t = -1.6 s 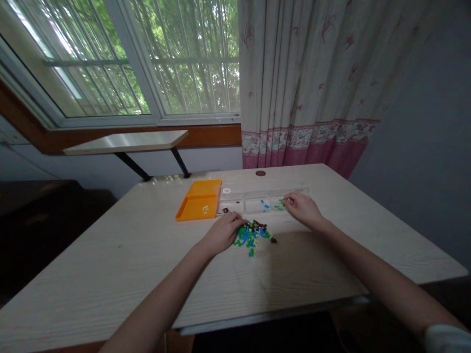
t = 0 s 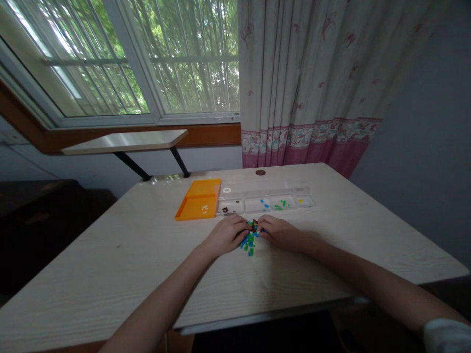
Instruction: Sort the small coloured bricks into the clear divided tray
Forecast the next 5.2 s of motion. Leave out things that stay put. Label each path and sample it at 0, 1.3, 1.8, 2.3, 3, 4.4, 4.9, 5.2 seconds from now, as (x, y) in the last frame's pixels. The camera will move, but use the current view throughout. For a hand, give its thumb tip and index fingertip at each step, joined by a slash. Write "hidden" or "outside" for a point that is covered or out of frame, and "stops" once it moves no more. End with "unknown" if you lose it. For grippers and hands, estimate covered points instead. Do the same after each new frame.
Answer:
small blue brick: hidden (256, 229) (266, 215) (271, 210) (266, 203) hidden hidden hidden
small blue brick: hidden hidden hidden hidden hidden (255, 232) (269, 208) (269, 202)
left hand: (249, 232)/(254, 231) (255, 232)/(254, 230) (238, 230)/(240, 230) (239, 251)/(240, 247) (239, 248)/(240, 247) (251, 236)/(250, 235) (242, 230)/(242, 231) (243, 230)/(243, 232)
right hand: (260, 235)/(258, 234) (259, 233)/(256, 228) (268, 219)/(265, 216) (274, 213)/(271, 210) (271, 204)/(270, 202) (259, 234)/(257, 234) (273, 210)/(271, 210) (272, 204)/(270, 205)

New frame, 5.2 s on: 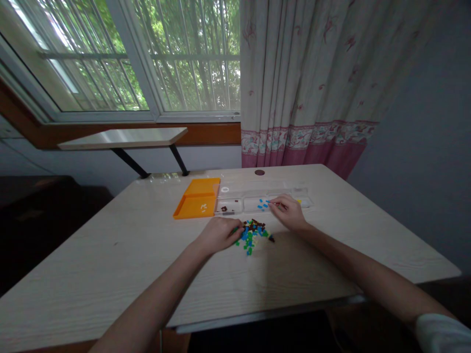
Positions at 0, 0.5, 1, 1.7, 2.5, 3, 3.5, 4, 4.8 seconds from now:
small yellow brick: hidden hidden hidden hidden hidden (255, 230) (253, 228) (254, 227) (268, 211)
left hand: (242, 230)/(241, 231) (243, 230)/(241, 232) (243, 230)/(242, 231) (244, 230)/(242, 231) (249, 233)/(247, 235) (252, 233)/(252, 232) (250, 231)/(251, 231) (251, 231)/(252, 230) (228, 233)/(233, 230)
right hand: (271, 204)/(269, 205) (265, 221)/(257, 222) (262, 224)/(256, 223) (262, 227)/(259, 227) (257, 227)/(256, 227) (258, 229)/(254, 227) (257, 228)/(254, 226) (257, 230)/(255, 229) (271, 213)/(269, 213)

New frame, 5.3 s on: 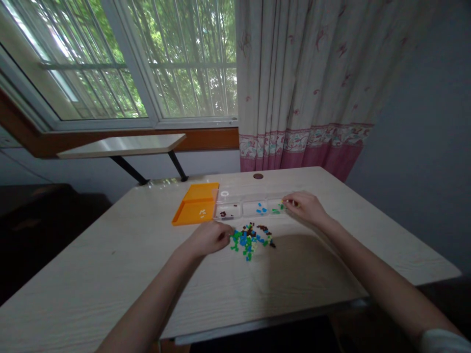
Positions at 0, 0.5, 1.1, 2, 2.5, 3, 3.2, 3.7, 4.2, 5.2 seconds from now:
small yellow brick: (283, 201) (303, 199) hidden hidden hidden hidden hidden hidden hidden hidden
small green brick: hidden hidden hidden (253, 236) (271, 215) (273, 212) (273, 211) (281, 202) hidden hidden
left hand: (225, 238)/(230, 239) (226, 238)/(229, 238) (240, 236)/(243, 236) (249, 239)/(250, 238) (232, 229)/(232, 230) (229, 238)/(236, 236) (229, 238)/(236, 236) (231, 238)/(236, 237) (232, 237)/(239, 233) (244, 237)/(245, 236)
right hand: (286, 203)/(284, 203) (307, 198)/(305, 199) (261, 233)/(258, 231) (256, 240)/(255, 238) (273, 217)/(271, 216) (275, 214)/(273, 213) (276, 213)/(274, 212) (284, 202)/(282, 201) (268, 223)/(265, 224) (260, 239)/(253, 234)

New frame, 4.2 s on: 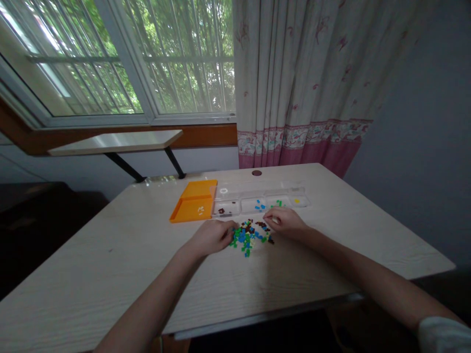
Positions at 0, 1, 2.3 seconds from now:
left hand: (231, 233)/(237, 230) (243, 233)/(244, 233) (233, 222)/(232, 223)
right hand: (267, 220)/(264, 220) (259, 235)/(251, 230) (275, 208)/(272, 205)

